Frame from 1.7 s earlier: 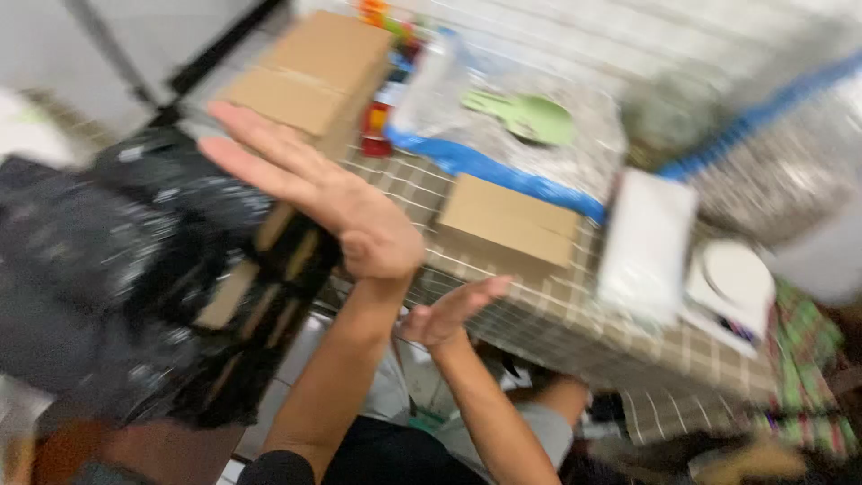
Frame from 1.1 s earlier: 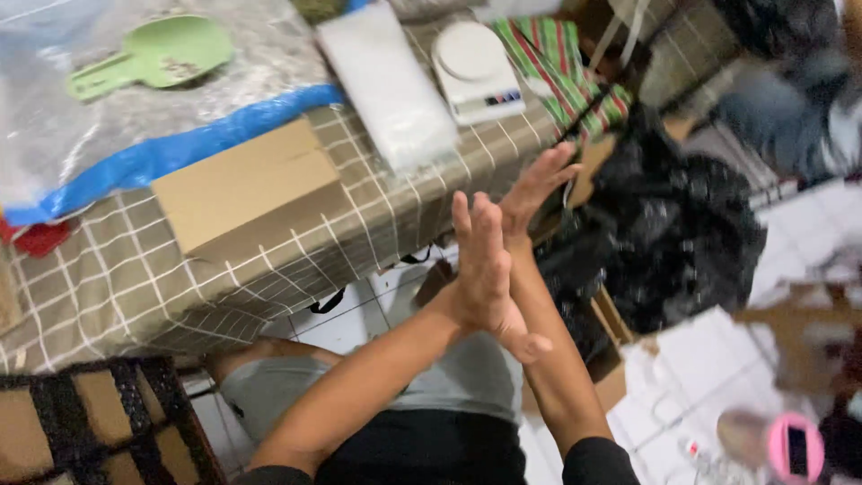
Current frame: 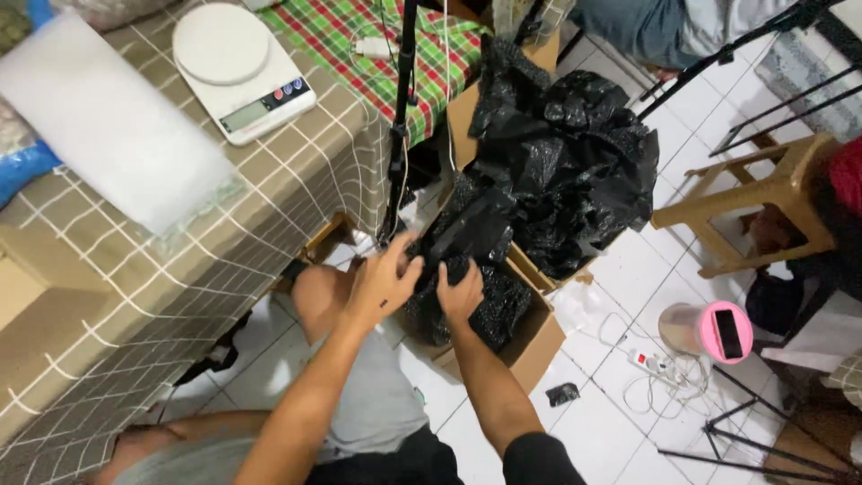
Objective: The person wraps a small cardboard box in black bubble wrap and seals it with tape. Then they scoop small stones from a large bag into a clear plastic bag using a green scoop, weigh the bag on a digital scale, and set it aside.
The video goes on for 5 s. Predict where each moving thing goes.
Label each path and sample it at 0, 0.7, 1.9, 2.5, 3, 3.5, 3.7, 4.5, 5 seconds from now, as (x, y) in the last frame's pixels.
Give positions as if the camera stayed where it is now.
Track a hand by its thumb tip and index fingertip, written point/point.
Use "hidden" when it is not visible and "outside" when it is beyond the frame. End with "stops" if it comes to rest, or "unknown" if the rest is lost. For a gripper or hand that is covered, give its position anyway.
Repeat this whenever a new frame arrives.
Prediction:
black bubble wrap sheet: (465, 245) (569, 234) (477, 330) (105, 470) hidden hidden hidden hidden outside
left hand: (421, 264)/(417, 238) (493, 276)/(477, 221) (321, 253)/(325, 275) outside unknown
right hand: (439, 266)/(469, 257) (606, 259)/(609, 245) (686, 82)/(688, 13) (456, 158)/(417, 121) (309, 257)/(287, 251) outside outside (714, 265)/(747, 213) (107, 460)/(94, 427)

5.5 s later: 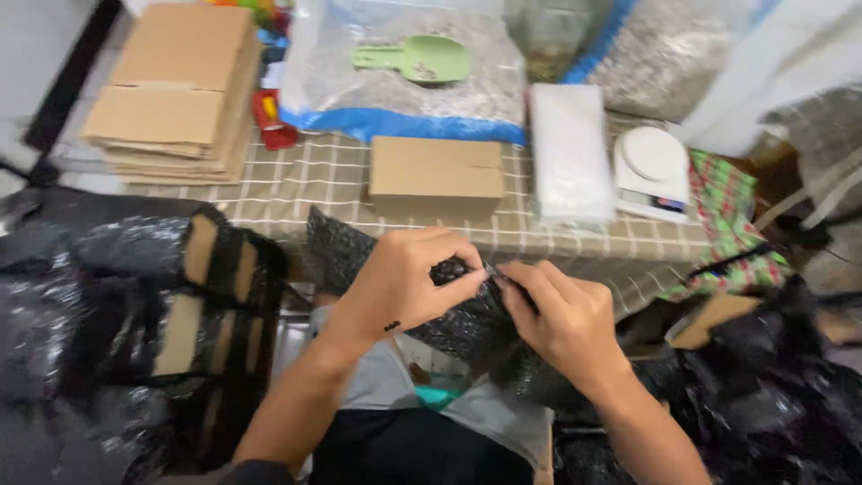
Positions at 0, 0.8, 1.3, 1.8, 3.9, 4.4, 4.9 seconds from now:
black bubble wrap sheet: (451, 310) (423, 306) (438, 325) (445, 311) (461, 161) (440, 165) (411, 166)
left hand: (486, 268)/(477, 271) (417, 271)/(421, 268) (424, 247)/(432, 250) (416, 224)/(427, 225) unknown
right hand: (511, 274)/(504, 265) (444, 271)/(437, 272) (476, 282)/(475, 290) (520, 257)/(522, 230) (564, 172)/(611, 73) (510, 179)/(514, 146) (456, 205)/(480, 167)

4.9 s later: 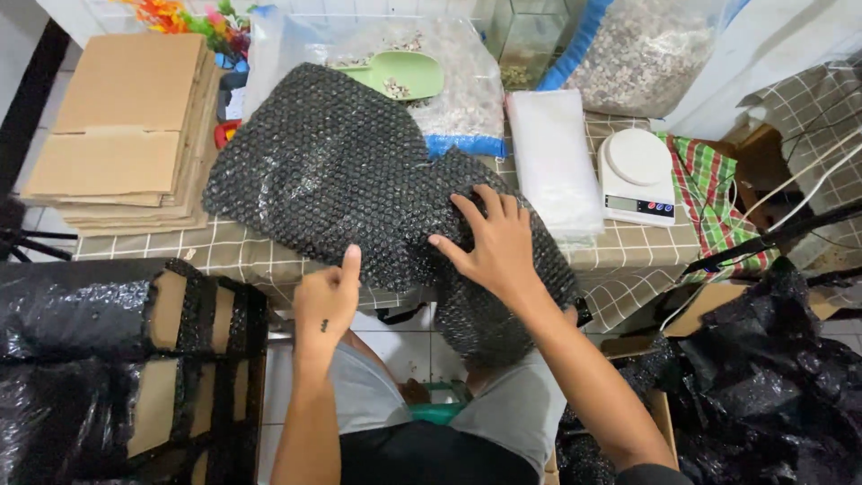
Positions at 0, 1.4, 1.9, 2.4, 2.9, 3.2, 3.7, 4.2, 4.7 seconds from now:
black bubble wrap sheet: (384, 202) (438, 264) (420, 190) (400, 195) (388, 182) (388, 178) (387, 178) (382, 184) (381, 194)
left hand: (355, 253)/(355, 300) (349, 216)/(302, 193) (345, 134)/(320, 103) (394, 137)/(398, 106) (401, 218)/(401, 205) (423, 215)/(419, 201) (412, 201)/(411, 194) (411, 205)/(405, 203) (416, 225)/(410, 211)
right hand: (433, 239)/(454, 198) (506, 156)/(515, 149) (491, 101)/(514, 74) (437, 180)/(435, 153) (435, 186)/(434, 149) (434, 192)/(434, 158) (428, 207)/(431, 164) (423, 223)/(429, 167) (425, 233)/(431, 167)

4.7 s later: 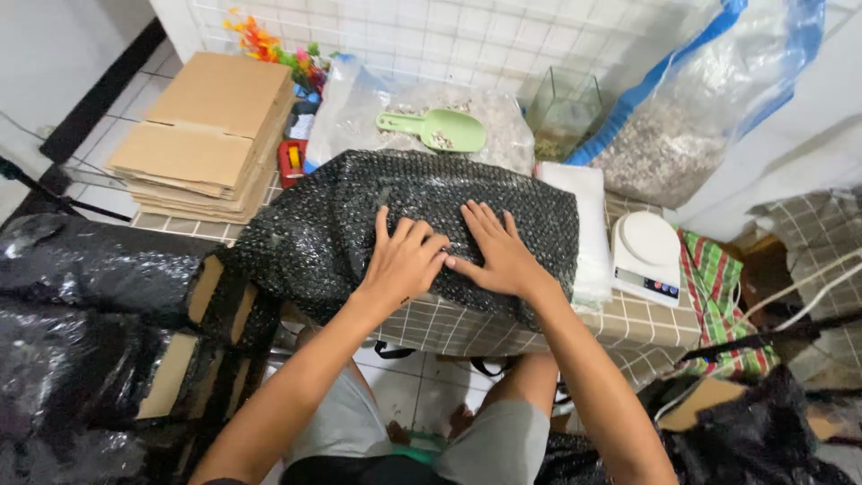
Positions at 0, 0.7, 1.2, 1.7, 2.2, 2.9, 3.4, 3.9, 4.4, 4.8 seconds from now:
black bubble wrap sheet: (418, 222) (421, 234) (414, 246) (368, 226) (468, 192) (509, 317) (586, 432) (557, 375) (467, 470) (474, 437)
left hand: (444, 255)/(441, 242) (312, 293)/(272, 273) (293, 292)/(246, 252) (141, 121)/(127, 82) (176, 120)/(153, 69) (305, 271)/(300, 239) (463, 354)/(471, 274) (480, 350)/(476, 338) (411, 273)/(406, 190) (395, 272)/(412, 214)
right hand: (450, 264)/(465, 208) (553, 267)/(587, 297) (606, 256)/(610, 262) (581, 268)/(593, 264) (724, 264)/(748, 258) (748, 349)/(764, 342) (742, 417)/(710, 351) (629, 401)/(612, 299) outside outside

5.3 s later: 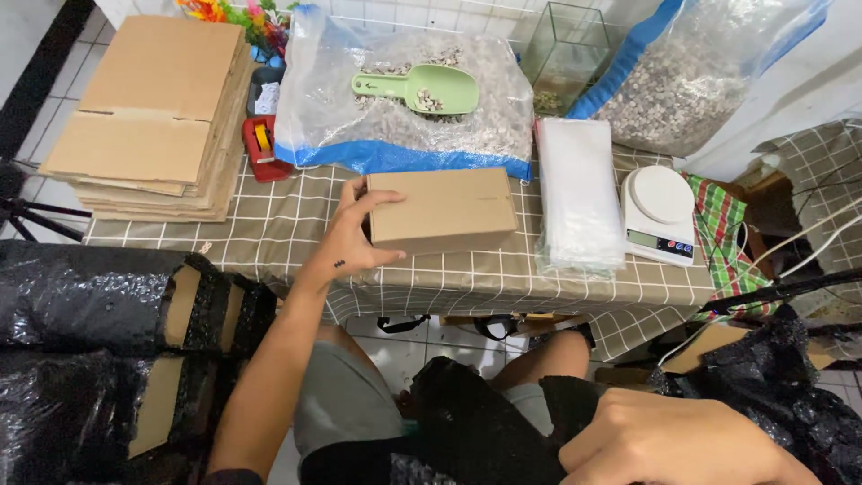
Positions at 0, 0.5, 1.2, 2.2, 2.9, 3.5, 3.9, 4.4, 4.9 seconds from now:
small cardboard box: (440, 210) (351, 146) (437, 202) (456, 221) (456, 226) (447, 212) (457, 220) (450, 219) (447, 213)
black bubble wrap sheet: (492, 424) (474, 326) (444, 289) (444, 289) (444, 289) (444, 289) (444, 289) (444, 289) (442, 278)
left hand: (399, 260)/(401, 200) (324, 233)/(263, 137) (413, 260)/(388, 196) (416, 263)/(412, 187) (407, 273)/(388, 191) (352, 219)/(361, 151) (435, 186)/(417, 178) (450, 191)/(407, 197) (445, 206)/(409, 195)
right hand: outside (477, 233)/(473, 229) (484, 175)/(485, 173) (513, 184)/(503, 200) (513, 195)/(506, 189) (506, 187)/(502, 187) (459, 209)/(461, 185) (460, 216)/(460, 201) (456, 205)/(459, 193)

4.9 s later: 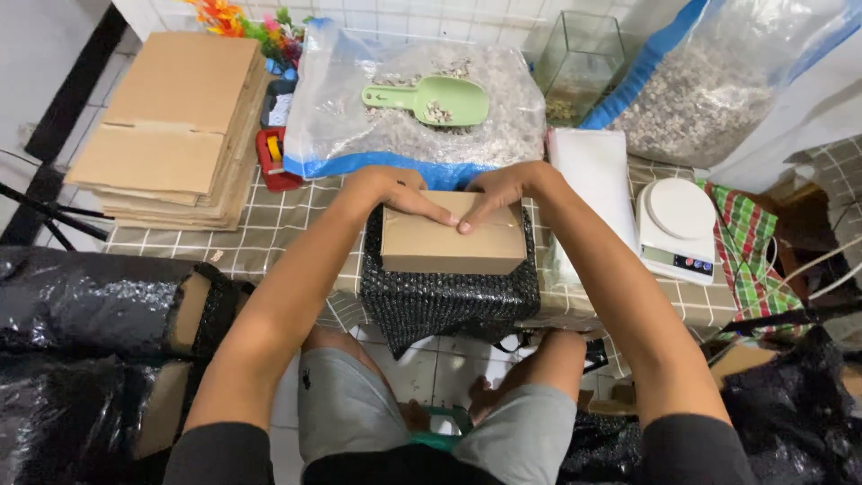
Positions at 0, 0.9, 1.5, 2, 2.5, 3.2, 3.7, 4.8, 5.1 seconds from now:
small cardboard box: (453, 233) (454, 242) (448, 250) (455, 227) (455, 232) (445, 248) (453, 276) (463, 278) (466, 280)
black bubble wrap sheet: (448, 296) (450, 309) (442, 318) (449, 303) (450, 310) (445, 304) (449, 307) (472, 411) (472, 411)
left hand: (452, 225)/(418, 211) (436, 261)/(431, 220) (438, 277)/(437, 208) (435, 251)/(441, 180) (430, 249)/(443, 183) (408, 342)/(403, 345) (418, 343)/(403, 341) outside outside/(452, 482)
right hand: (465, 222)/(470, 209) (470, 258)/(476, 229) (462, 281)/(473, 211) (470, 256)/(474, 198) (461, 259)/(467, 156) (461, 276)/(457, 207) (473, 293)/(464, 238) (455, 303)/(466, 251) (465, 318)/(460, 263)

